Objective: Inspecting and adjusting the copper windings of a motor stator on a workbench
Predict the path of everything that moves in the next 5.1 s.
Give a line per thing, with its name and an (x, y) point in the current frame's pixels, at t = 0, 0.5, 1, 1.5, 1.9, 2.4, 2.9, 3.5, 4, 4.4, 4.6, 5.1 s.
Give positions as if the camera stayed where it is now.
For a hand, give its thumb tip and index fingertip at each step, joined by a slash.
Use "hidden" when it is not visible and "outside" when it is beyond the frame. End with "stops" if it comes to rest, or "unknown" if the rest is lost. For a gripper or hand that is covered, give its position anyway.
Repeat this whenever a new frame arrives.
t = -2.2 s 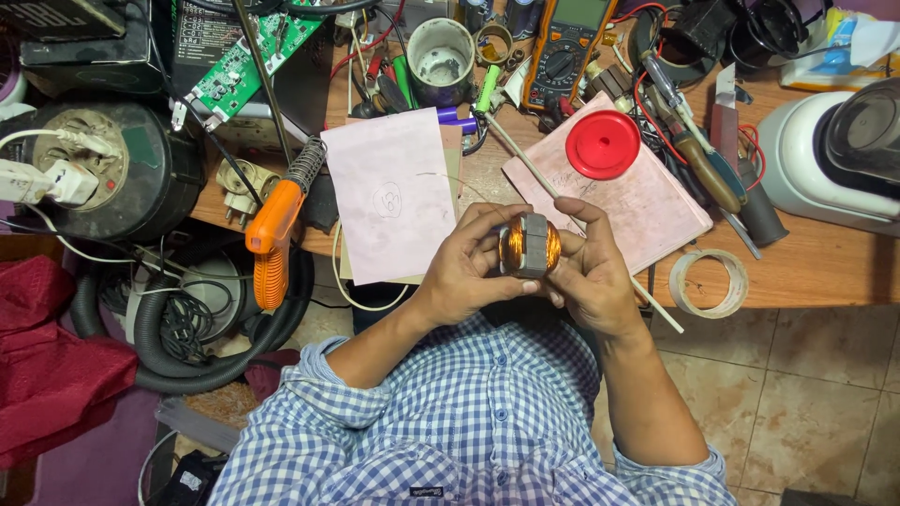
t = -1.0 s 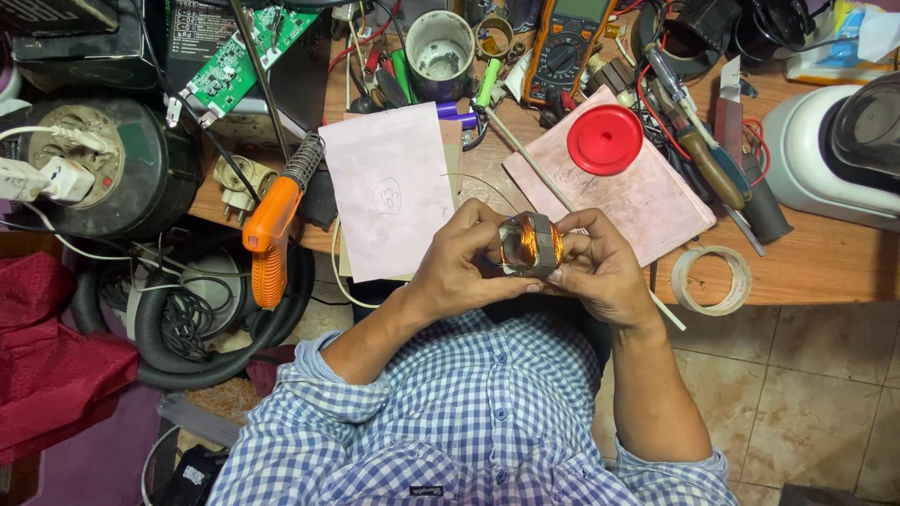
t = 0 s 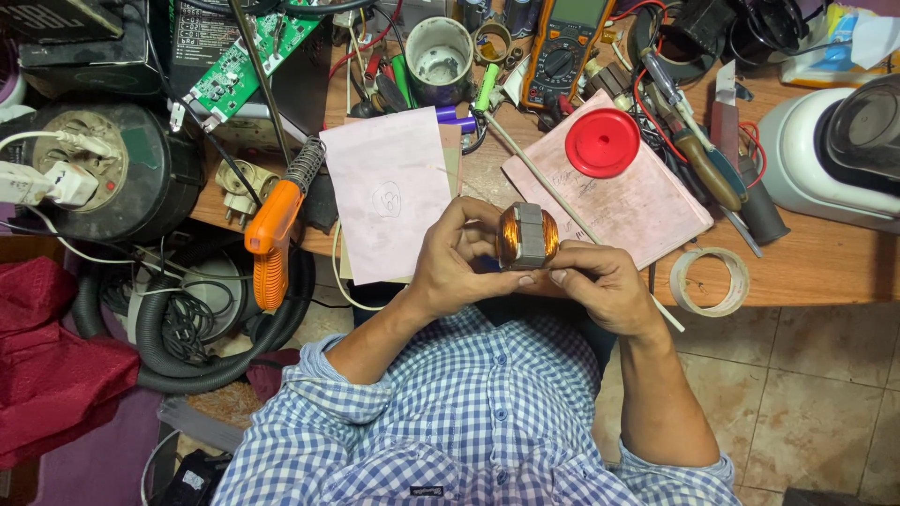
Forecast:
motor stator with copper windings: (527, 236) (502, 233) (508, 233) (514, 233) (526, 246) (537, 262) (537, 261) (535, 250) (531, 244) (527, 238) (526, 241) (497, 231)
left hand: (527, 281)/(495, 217) (499, 273)/(512, 217) (500, 275)/(515, 220) (515, 277)/(514, 215) (532, 289)/(522, 206) (526, 294)/(509, 251) (542, 296)/(498, 263) (536, 287)/(502, 271) (534, 283)/(495, 259) (529, 285)/(506, 206) (526, 287)/(512, 208) (491, 263)/(503, 216)
right hand: (548, 272)/(533, 269) (550, 250)/(544, 239) (544, 236)/(548, 239) (540, 246)/(529, 243) (538, 288)/(522, 269) (537, 308)/(534, 300) (545, 302)/(529, 273) (551, 284)/(550, 281) (550, 272)/(538, 268) (559, 268)/(552, 265) (560, 266)/(550, 258) (559, 268)/(549, 257)

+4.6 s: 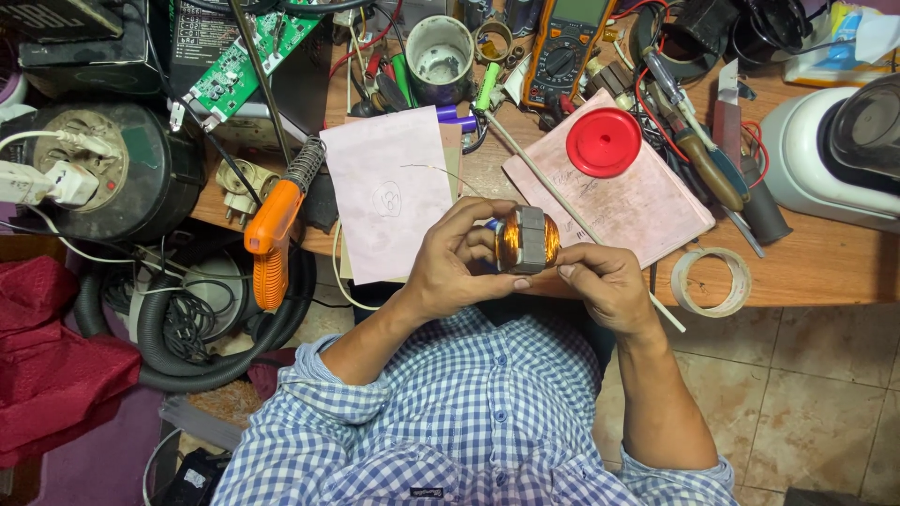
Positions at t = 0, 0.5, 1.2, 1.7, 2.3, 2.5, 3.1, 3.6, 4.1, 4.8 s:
motor stator with copper windings: (526, 240) (497, 230) (516, 241) (510, 231) (527, 246) (535, 254) (530, 249) (531, 242) (528, 238) (495, 231)
left hand: (526, 287)/(512, 207) (491, 263)/(503, 215) (498, 276)/(519, 218) (501, 270)/(515, 211) (528, 289)/(515, 211) (529, 292)/(511, 232) (534, 287)/(493, 259) (531, 276)/(500, 264) (528, 276)/(494, 255) (494, 265)/(499, 205)
right hand: (560, 266)/(550, 258) (559, 268)/(549, 257) (553, 243)/(560, 238) (542, 245)/(541, 237) (537, 280)/(523, 273) (542, 292)/(531, 291) (545, 278)/(539, 262) (540, 269)/(543, 262) (533, 268)/(534, 264) (539, 264)/(538, 254)

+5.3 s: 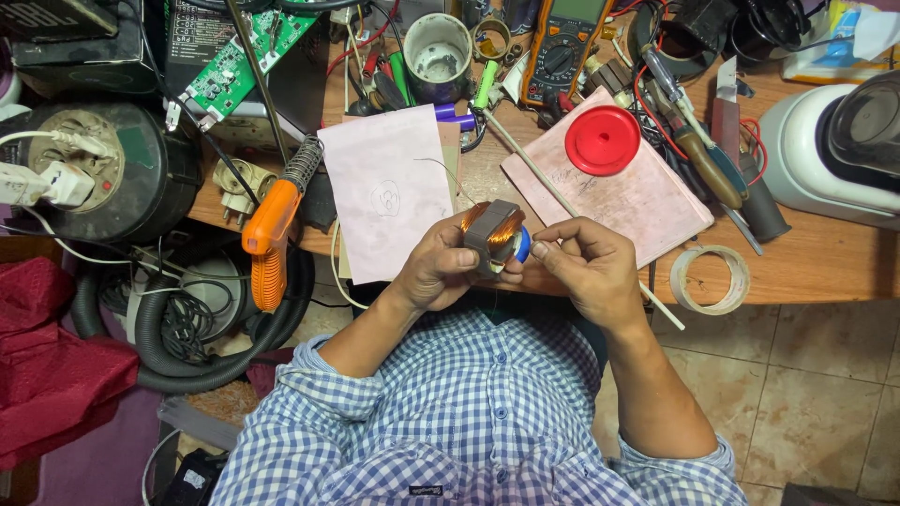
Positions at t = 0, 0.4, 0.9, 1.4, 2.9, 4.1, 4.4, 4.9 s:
motor stator with copper windings: (494, 235) (508, 237) (520, 238) (535, 260) (523, 238) (501, 238) (511, 241) (516, 232)
left hand: (481, 267)/(509, 224) (496, 275)/(516, 217) (521, 280)/(510, 207) (533, 293)/(529, 217) (526, 275)/(494, 259) (481, 267)/(511, 215) (489, 269)/(518, 219) (504, 261)/(520, 208)
right hand: (536, 248)/(539, 239) (538, 243)/(543, 243) (534, 262)/(524, 254) (549, 302)/(522, 271) (541, 269)/(539, 265) (657, 147)/(672, 152) (542, 243)/(551, 237) (539, 239)/(541, 238)

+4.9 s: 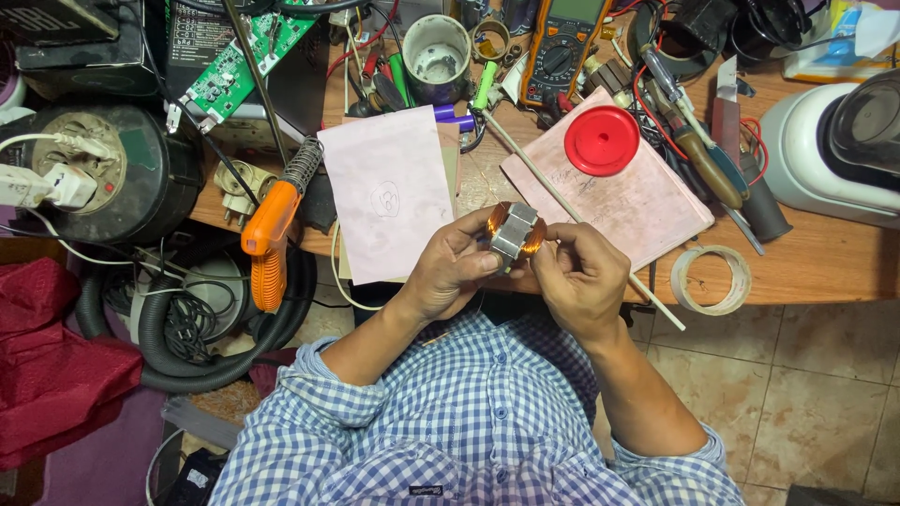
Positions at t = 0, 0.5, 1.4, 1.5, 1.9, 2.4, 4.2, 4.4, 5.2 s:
motor stator with copper windings: (515, 232) (521, 247) (533, 261) (527, 251) (530, 250) (527, 243) (516, 234) (519, 235) (541, 265)
left hand: (503, 261)/(518, 208) (524, 292)/(515, 208) (453, 316)/(436, 303) (533, 292)/(496, 265) (528, 286)/(502, 271) (528, 281)/(490, 258) (506, 270)/(515, 213) (514, 275)/(509, 206) (532, 301)/(507, 261)
right hand: (538, 238)/(540, 238) (538, 273)/(520, 269) (543, 291)/(532, 265) (545, 280)/(540, 269) (541, 279)/(542, 271) (536, 273)/(534, 271) (573, 244)/(565, 251) (533, 258)/(519, 249) (551, 315)/(503, 270)

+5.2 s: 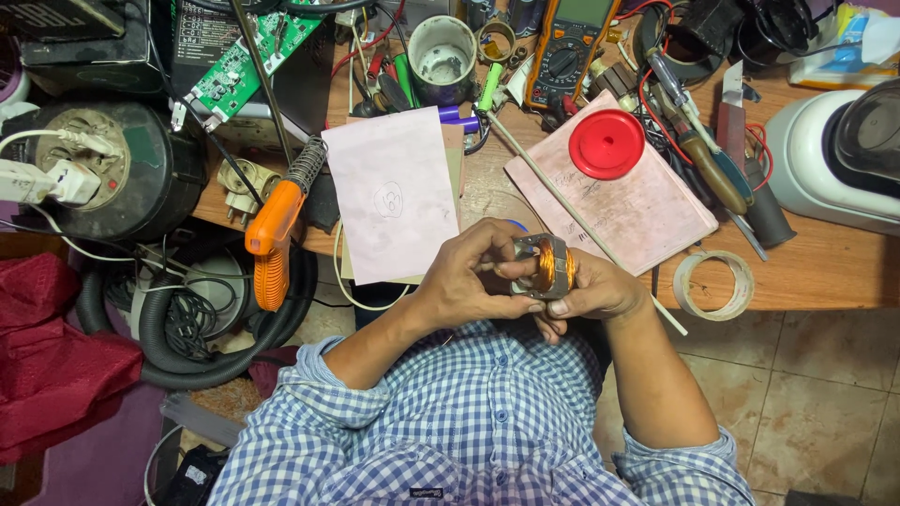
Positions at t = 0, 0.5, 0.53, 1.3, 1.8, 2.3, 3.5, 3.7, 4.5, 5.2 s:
motor stator with copper windings: (543, 266) (527, 248) (527, 248) (523, 238) (502, 226) (500, 237) (523, 240) (519, 237) (535, 267) (538, 265)
left hand: (535, 302)/(510, 262) (530, 285)/(490, 264) (529, 284)/(489, 265) (524, 279)/(492, 253) (501, 262)/(498, 203) (483, 261)/(506, 220) (511, 279)/(516, 216) (513, 279)/(507, 211) (533, 304)/(529, 228) (537, 300)/(508, 266)
right hand: (553, 316)/(505, 271) (551, 270)/(546, 266) (549, 271)/(544, 267) (543, 264)/(538, 266) (552, 252)/(539, 247) (554, 248)/(544, 240) (546, 239)/(536, 240) (541, 255)/(529, 245) (554, 305)/(541, 294) (556, 308)/(530, 285)

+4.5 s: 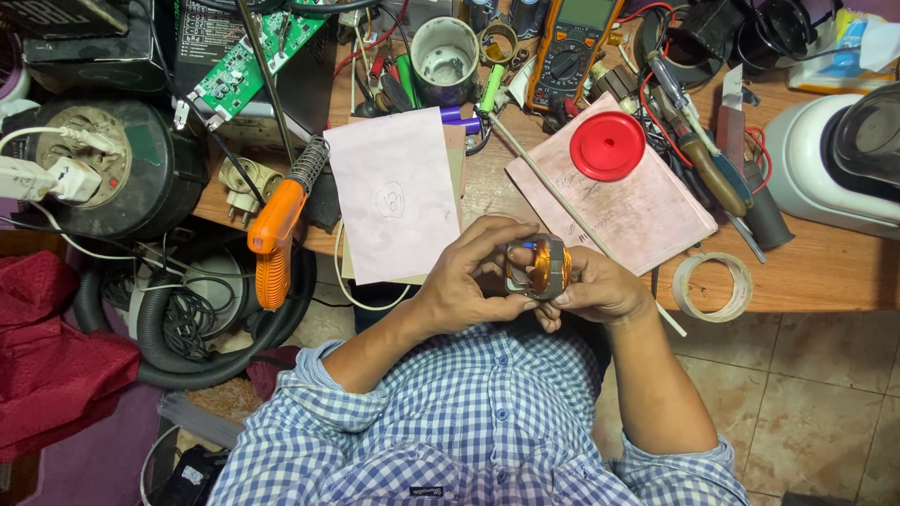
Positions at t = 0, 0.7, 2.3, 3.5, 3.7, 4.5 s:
motor stator with copper windings: (536, 267) (539, 265) (496, 241) (531, 265) (543, 271) (549, 277)
left hand: (533, 304)/(529, 227) (537, 299)/(508, 266) (500, 283)/(498, 207) (552, 251)/(554, 181) (532, 305)/(537, 225) (520, 266)/(530, 246)
right hand: (555, 305)/(541, 294) (557, 308)/(530, 285) (667, 223)/(653, 226) (526, 268)/(514, 254) (530, 277)/(524, 256) (524, 269)/(525, 257)

